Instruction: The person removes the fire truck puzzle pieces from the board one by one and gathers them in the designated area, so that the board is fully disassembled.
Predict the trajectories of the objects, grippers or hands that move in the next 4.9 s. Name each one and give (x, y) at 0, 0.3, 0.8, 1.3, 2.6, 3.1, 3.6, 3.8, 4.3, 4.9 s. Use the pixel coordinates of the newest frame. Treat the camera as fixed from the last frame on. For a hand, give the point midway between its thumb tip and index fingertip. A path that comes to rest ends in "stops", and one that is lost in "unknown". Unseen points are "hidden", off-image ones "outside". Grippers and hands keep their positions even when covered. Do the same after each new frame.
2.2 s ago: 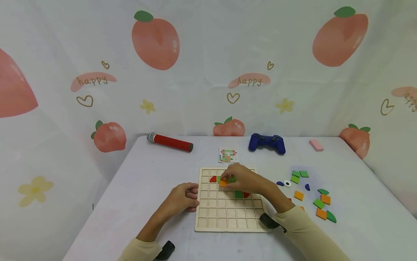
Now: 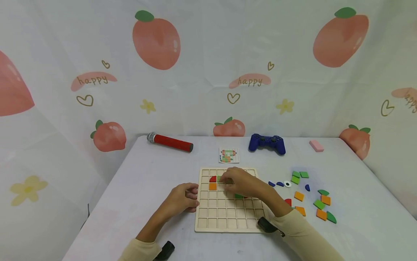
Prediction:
blue semicircle tile: (272, 184) (272, 184) (272, 184) (272, 184) (270, 185) (266, 183) (255, 184) (247, 185) (227, 186) (210, 184)
right hand: (220, 188) (232, 186) (256, 183) (270, 182) (269, 188) (265, 186) (253, 186) (245, 187) (225, 189) (207, 187)

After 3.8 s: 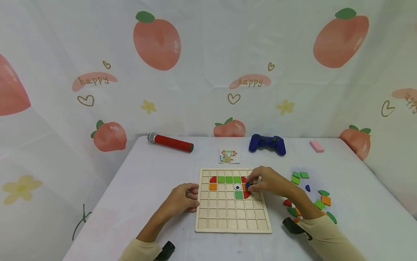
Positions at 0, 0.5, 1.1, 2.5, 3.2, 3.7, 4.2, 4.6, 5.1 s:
blue semicircle tile: (248, 186) (228, 186) (210, 185) (207, 185) stops
right hand: (246, 188) (225, 189) (208, 188) (203, 190) (203, 189) (204, 188) (220, 184) (244, 183) (273, 180)

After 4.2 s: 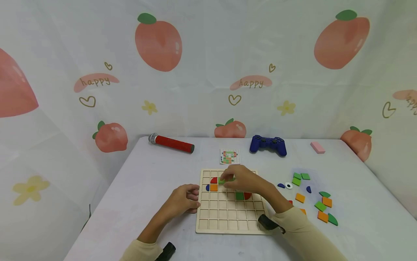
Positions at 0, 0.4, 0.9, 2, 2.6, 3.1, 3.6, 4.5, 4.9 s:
round white eye tile: (289, 186) (289, 186) (289, 186) (289, 186) (288, 186) (287, 185) (276, 184) (242, 184) (228, 185)
right hand: (221, 185) (245, 183) (274, 181) (287, 186) (286, 188) (285, 188) (274, 187) (239, 187) (225, 188)

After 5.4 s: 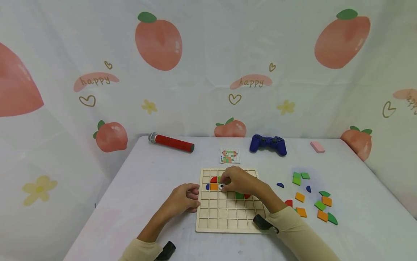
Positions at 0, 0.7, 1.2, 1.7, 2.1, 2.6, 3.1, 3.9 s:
right hand: (218, 189) (218, 189) (220, 188) (240, 187) (261, 189) (279, 195) (288, 204) (282, 204)

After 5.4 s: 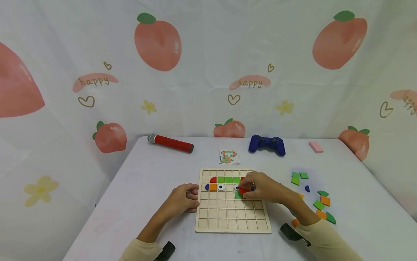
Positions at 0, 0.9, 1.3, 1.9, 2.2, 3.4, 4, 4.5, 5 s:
red quarter-circle tile: (242, 191) (215, 194) stops
right hand: (240, 194) (212, 197) (211, 198) (212, 197) (216, 197) (279, 199) (305, 194) (308, 184) (307, 185)

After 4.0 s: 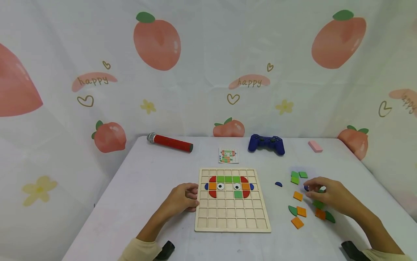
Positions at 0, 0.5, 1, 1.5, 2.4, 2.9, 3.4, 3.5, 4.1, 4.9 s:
light green square tile: (295, 180) (295, 180) (295, 180) (295, 180) (293, 181) (292, 183) (288, 181) (285, 182) (259, 183) (230, 191)
right hand: (304, 193) (307, 183) (306, 184) (308, 186) (297, 186) (292, 185) (288, 185) (285, 185) (258, 185) (227, 194)

